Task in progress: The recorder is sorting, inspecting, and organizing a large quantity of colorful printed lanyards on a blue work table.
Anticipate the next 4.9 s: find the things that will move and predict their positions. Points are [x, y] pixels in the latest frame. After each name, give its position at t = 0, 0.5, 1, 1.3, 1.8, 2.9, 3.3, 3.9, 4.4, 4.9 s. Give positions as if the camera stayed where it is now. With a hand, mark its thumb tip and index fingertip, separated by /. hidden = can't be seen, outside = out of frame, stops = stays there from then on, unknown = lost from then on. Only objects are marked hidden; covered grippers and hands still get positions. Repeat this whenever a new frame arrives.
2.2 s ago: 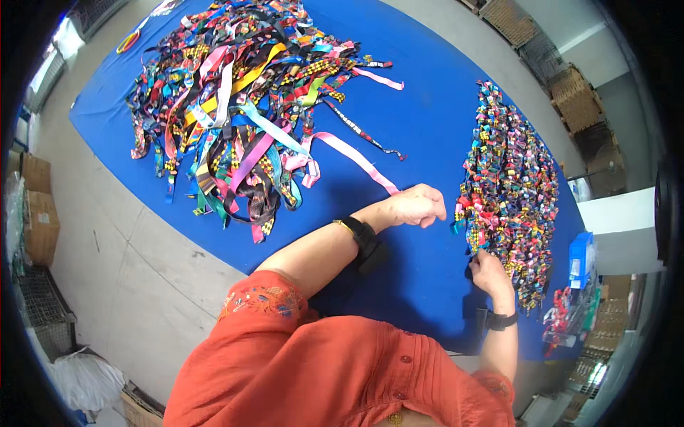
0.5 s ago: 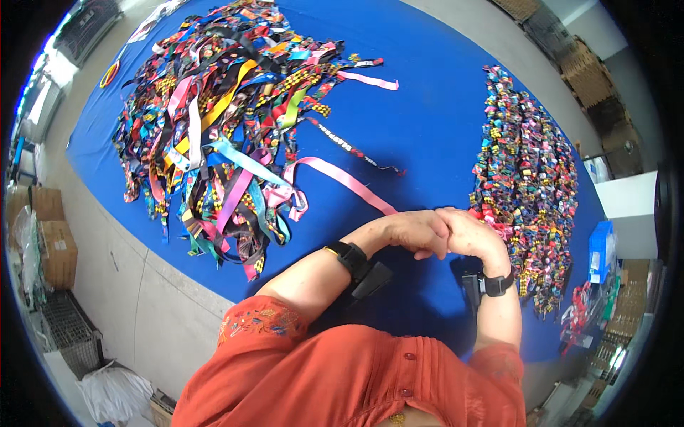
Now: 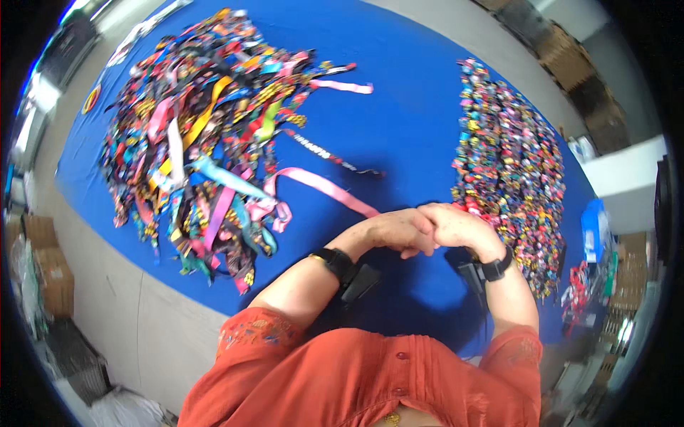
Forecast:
pink printed lanyard: [307, 178] [307, 178] [307, 178] [307, 178] [307, 178] [301, 176] [365, 182] [377, 184] [396, 182] [439, 188]
left hand: [428, 252]/[421, 253] [421, 250]/[414, 252] [419, 249]/[415, 252] [409, 244]/[404, 247] [431, 246]/[424, 250] [399, 241]/[394, 247] [407, 199]/[407, 207] [406, 178]/[415, 183] [417, 178]/[424, 170] [407, 171]/[417, 184]
right hand: [422, 236]/[418, 225] [413, 235]/[411, 224] [416, 215]/[417, 209] [373, 220]/[378, 207] [371, 199]/[369, 195] [338, 192]/[341, 181] [406, 166]/[415, 155] [429, 227]/[439, 227] [421, 199]/[426, 192] [454, 198]/[450, 200]

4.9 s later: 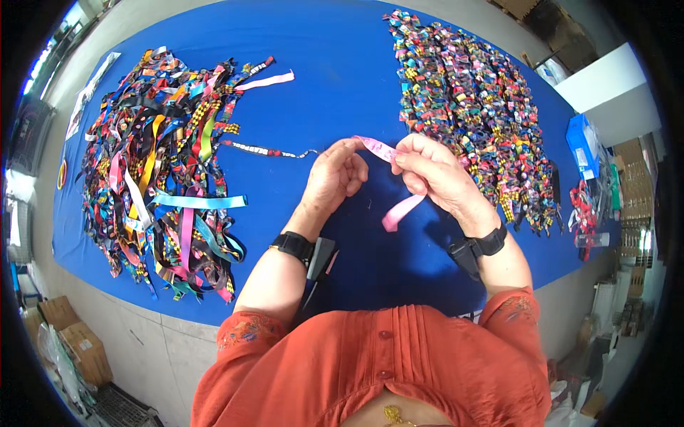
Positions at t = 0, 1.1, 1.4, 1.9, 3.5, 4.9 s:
pink printed lanyard: [376, 148] [392, 214] [388, 197] [388, 191] [372, 164] [353, 159]
left hand: [349, 141]/[365, 150] [384, 199]/[388, 197] [360, 153]/[362, 149] [359, 156]/[362, 147] [364, 165]/[366, 174] [336, 139]/[343, 141]
right hand: [399, 153]/[397, 157] [388, 242]/[374, 244] [389, 169]/[370, 175] [397, 187]/[380, 202] [368, 176]/[350, 157] [364, 176]/[364, 152]

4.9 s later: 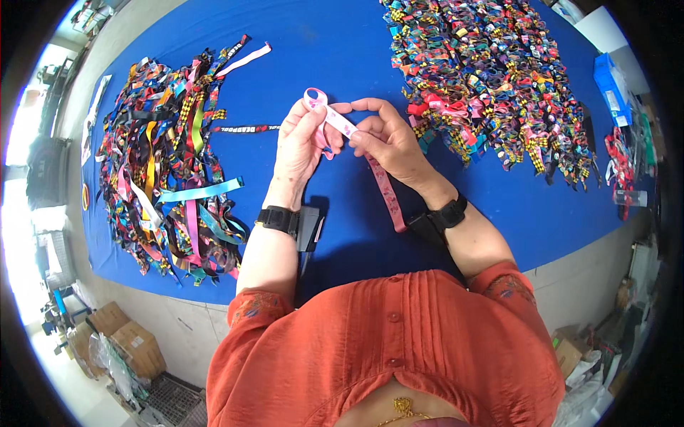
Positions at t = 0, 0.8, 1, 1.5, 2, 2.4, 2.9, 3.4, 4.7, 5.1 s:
pink printed lanyard: [336, 121] [333, 123] [337, 123] [332, 128] [351, 130] [352, 128] [343, 127] [346, 129] [353, 138] [354, 137]
left hand: [317, 102]/[327, 103] [305, 101]/[313, 103] [308, 103]/[316, 106] [316, 111]/[327, 104] [341, 118]/[347, 121] [346, 122]/[354, 125] [331, 111]/[340, 109] [338, 113]/[343, 133] [353, 121]/[358, 117] [356, 131]/[359, 126]
right hand: [357, 137]/[354, 110] [360, 134]/[360, 111] [366, 124]/[362, 111] [363, 123]/[361, 116] [369, 122]/[368, 120] [365, 122]/[370, 112] [374, 115]/[382, 105] [378, 113]/[385, 101] [376, 112]/[380, 104] [370, 115]/[370, 105]

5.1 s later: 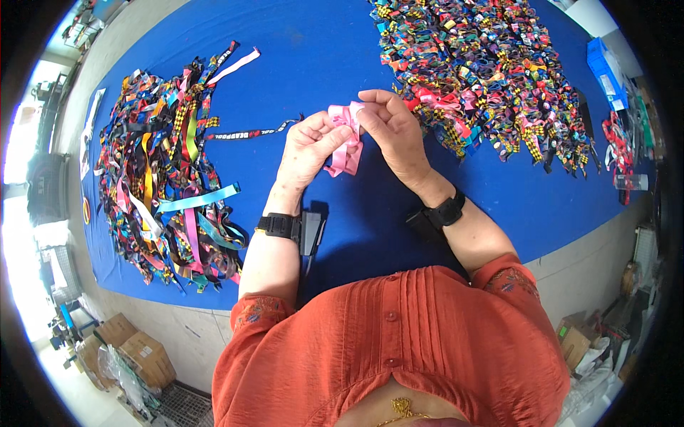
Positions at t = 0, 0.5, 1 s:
pink printed lanyard: [346, 137] [346, 127] [341, 114]
left hand: [348, 131]/[351, 125] [344, 127]/[347, 118] [321, 110]/[330, 107]
right hand: [360, 113]/[360, 103] [362, 112]/[359, 111] [376, 107]/[376, 101]

